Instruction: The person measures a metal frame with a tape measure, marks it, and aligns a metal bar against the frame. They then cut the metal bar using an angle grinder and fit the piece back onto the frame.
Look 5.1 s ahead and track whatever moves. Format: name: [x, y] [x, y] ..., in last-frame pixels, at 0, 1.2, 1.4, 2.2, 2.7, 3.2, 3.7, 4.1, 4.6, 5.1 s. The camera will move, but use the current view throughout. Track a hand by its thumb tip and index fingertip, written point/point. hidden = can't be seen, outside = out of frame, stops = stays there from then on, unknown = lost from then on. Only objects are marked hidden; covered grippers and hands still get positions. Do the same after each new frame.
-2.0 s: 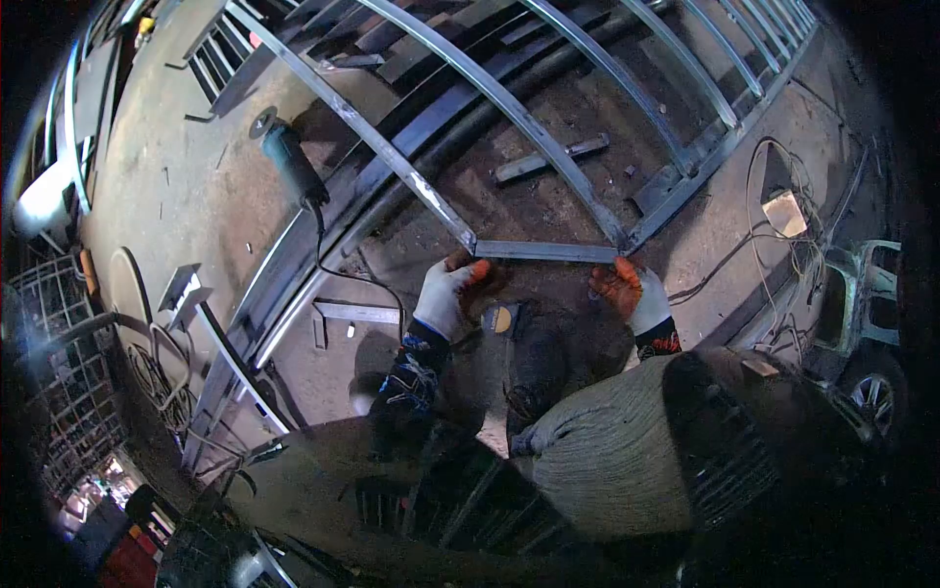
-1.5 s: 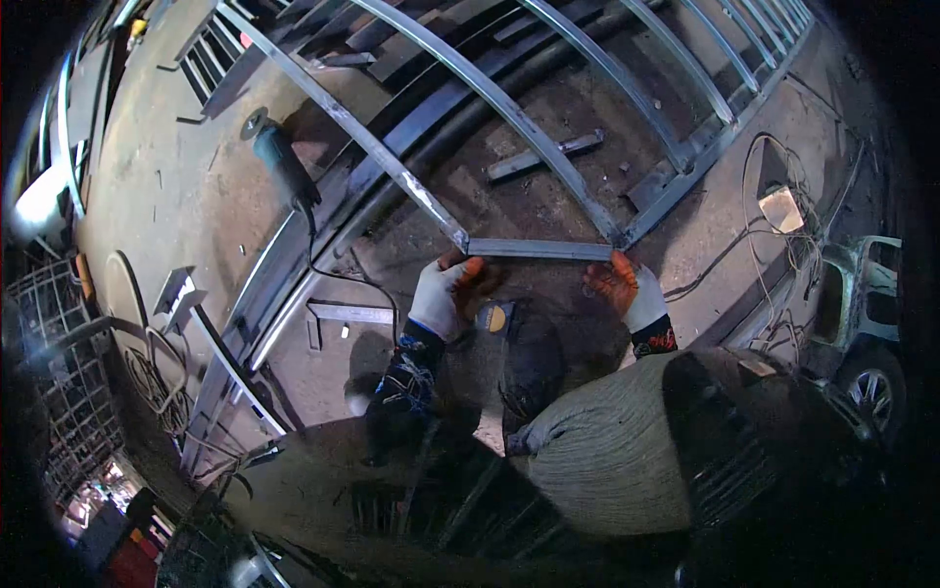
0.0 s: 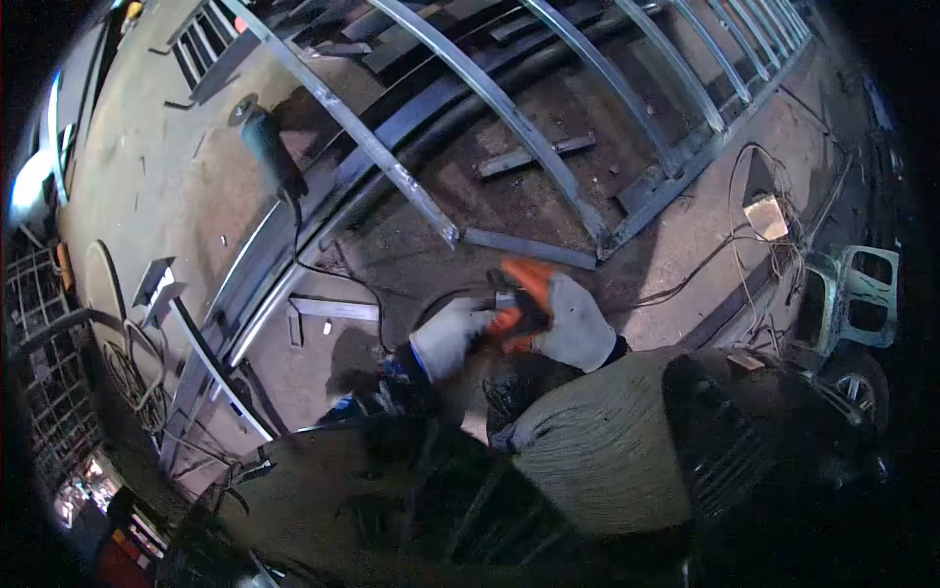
tape measure with yellow blade: [505, 306] [537, 269] [529, 287] [492, 167] [501, 164] [505, 161] [503, 164] [504, 128] [541, 197] [482, 279]
left hand: [509, 324]/[511, 324] [526, 311]/[524, 259] [505, 283]/[505, 269] [400, 219]/[405, 216] [414, 224]/[424, 226] [419, 218]/[422, 219] [418, 221]/[421, 219] [365, 233]/[380, 231] [511, 284]/[486, 215] [386, 354]/[390, 341]
right hand: [513, 344]/[512, 263] [526, 277]/[527, 236] [532, 299]/[511, 240] [574, 115]/[572, 107] [581, 112]/[580, 108] [581, 114]/[581, 107] [584, 117]/[583, 109] [597, 116]/[592, 109] [526, 230]/[513, 230] [447, 299]/[443, 304]

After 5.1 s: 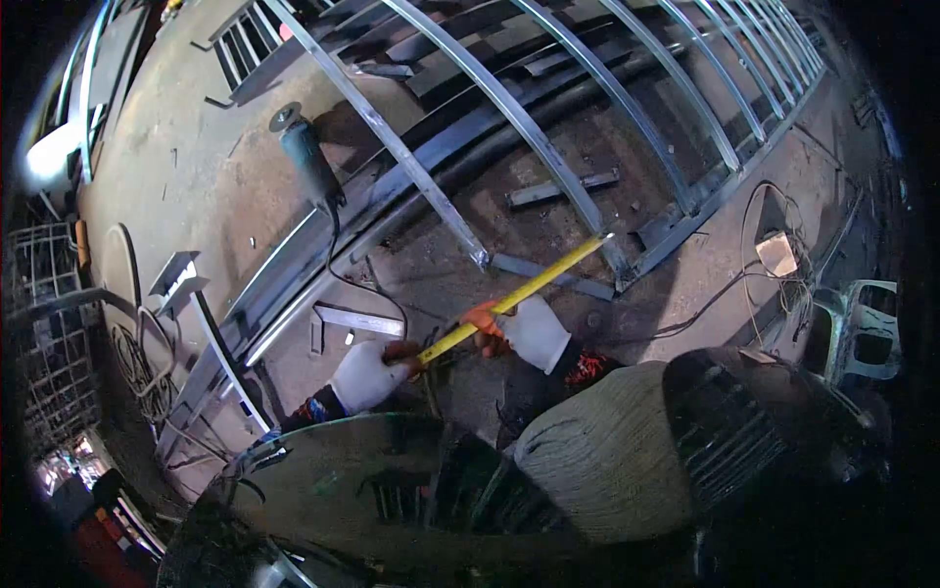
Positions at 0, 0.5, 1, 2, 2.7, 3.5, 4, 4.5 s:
tape measure with yellow blade: [507, 303] [488, 260] [465, 261] [460, 258] [458, 257] [462, 254] [475, 349] [506, 339]
left hand: [409, 367]/[413, 356] [373, 353]/[374, 348] [359, 343]/[358, 339] [352, 328]/[352, 329] [350, 328]/[348, 326] [351, 327]/[351, 327] [428, 372]/[417, 362] [455, 365]/[453, 337]
right hand: [475, 318]/[470, 323] [524, 232]/[517, 247] [533, 236]/[530, 230] [529, 207]/[530, 210] [529, 203]/[524, 206] [530, 205]/[523, 208] [571, 320]/[575, 302] [564, 288]/[566, 259]

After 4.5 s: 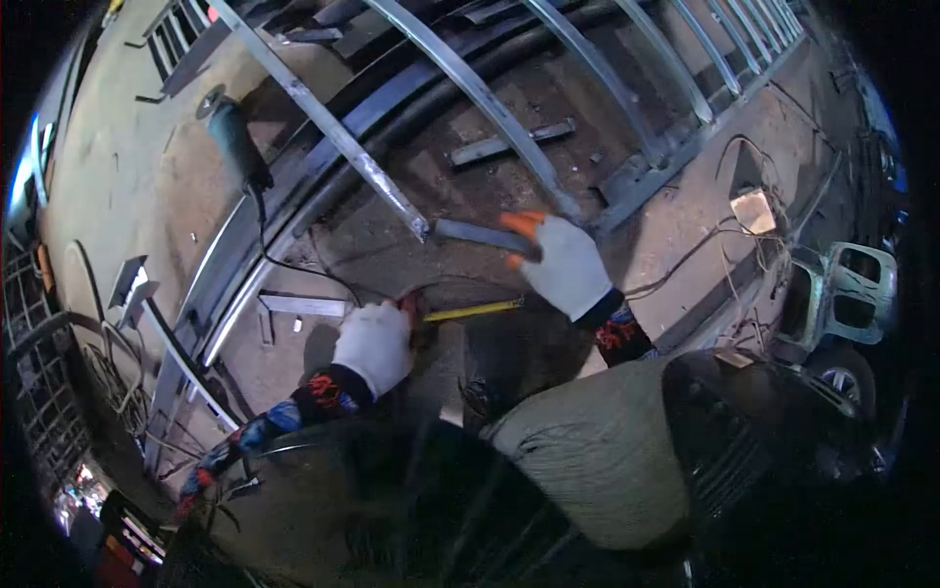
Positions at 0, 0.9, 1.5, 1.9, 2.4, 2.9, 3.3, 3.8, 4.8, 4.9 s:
short metal bar: [496, 238] [489, 258] [491, 268] [496, 248] [502, 247] stops
left hand: [404, 346]/[399, 315] [455, 259]/[462, 255] [451, 260]/[461, 259] [458, 251]/[470, 248] [439, 248]/[456, 241] [444, 244]/[457, 240] [452, 248]/[454, 242] [424, 248]/[420, 242] [431, 256]/[433, 226] [434, 254]/[435, 227]
right hand: [514, 255]/[515, 223] [511, 266]/[497, 236] [511, 290]/[503, 250] [515, 275]/[511, 242] [568, 256]/[549, 254] [577, 246]/[565, 245] stops

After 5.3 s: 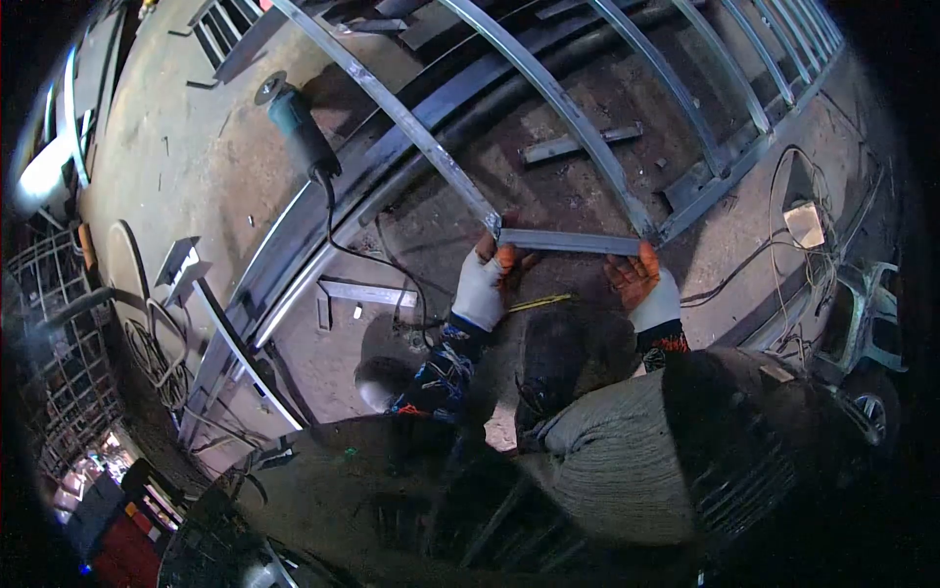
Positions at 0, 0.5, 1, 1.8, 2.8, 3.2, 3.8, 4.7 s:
short metal bar: [570, 241] [570, 241] [570, 241] [545, 240] [543, 238] [545, 237] [536, 238] [512, 233]
left hand: [509, 249]/[511, 230] [499, 254]/[509, 228] [512, 251]/[515, 221] [478, 220]/[499, 215] [470, 214]/[482, 213] [503, 245]/[513, 239] [502, 250]/[510, 236] [480, 208]/[486, 223]
right hand: [646, 243]/[631, 243] [647, 246]/[634, 246] [644, 254]/[630, 246] [559, 258]/[546, 222] [557, 255]/[546, 222] [558, 256]/[549, 224] [549, 252]/[543, 215] [511, 247]/[503, 205]

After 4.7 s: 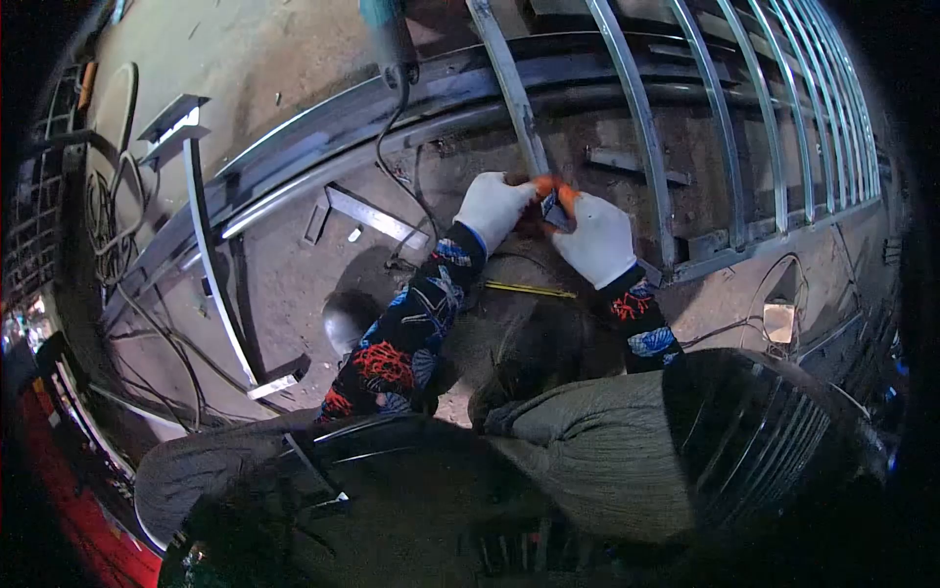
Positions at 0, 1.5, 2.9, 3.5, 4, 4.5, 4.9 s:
short metal bar: [558, 216] [560, 220] [600, 248] [602, 246] [601, 249] [597, 245] [590, 243]
left hand: [540, 180]/[534, 197] [547, 213]/[540, 220] [541, 209]/[519, 216] [545, 209]/[526, 218] [531, 206]/[517, 216] [537, 207]/[518, 216] [520, 204]/[514, 209]
right hand: [551, 228]/[560, 188] [552, 230]/[568, 212] [660, 277]/[642, 269] [655, 280]/[645, 274] [673, 283]/[649, 266] [653, 272]/[644, 257] [650, 273]/[636, 267]

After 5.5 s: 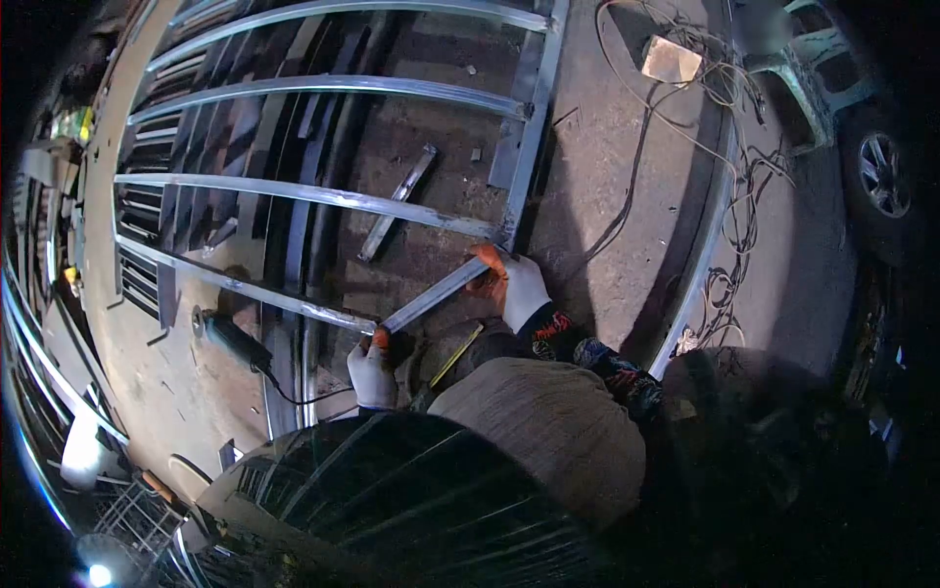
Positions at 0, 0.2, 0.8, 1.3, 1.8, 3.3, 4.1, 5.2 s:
right hand: [488, 248]/[478, 251] [488, 250]/[479, 251] [488, 256]/[482, 255] [487, 250]/[481, 253] [504, 254]/[491, 254] [502, 252]/[493, 261] [516, 238]/[495, 244] [505, 232]/[494, 230]

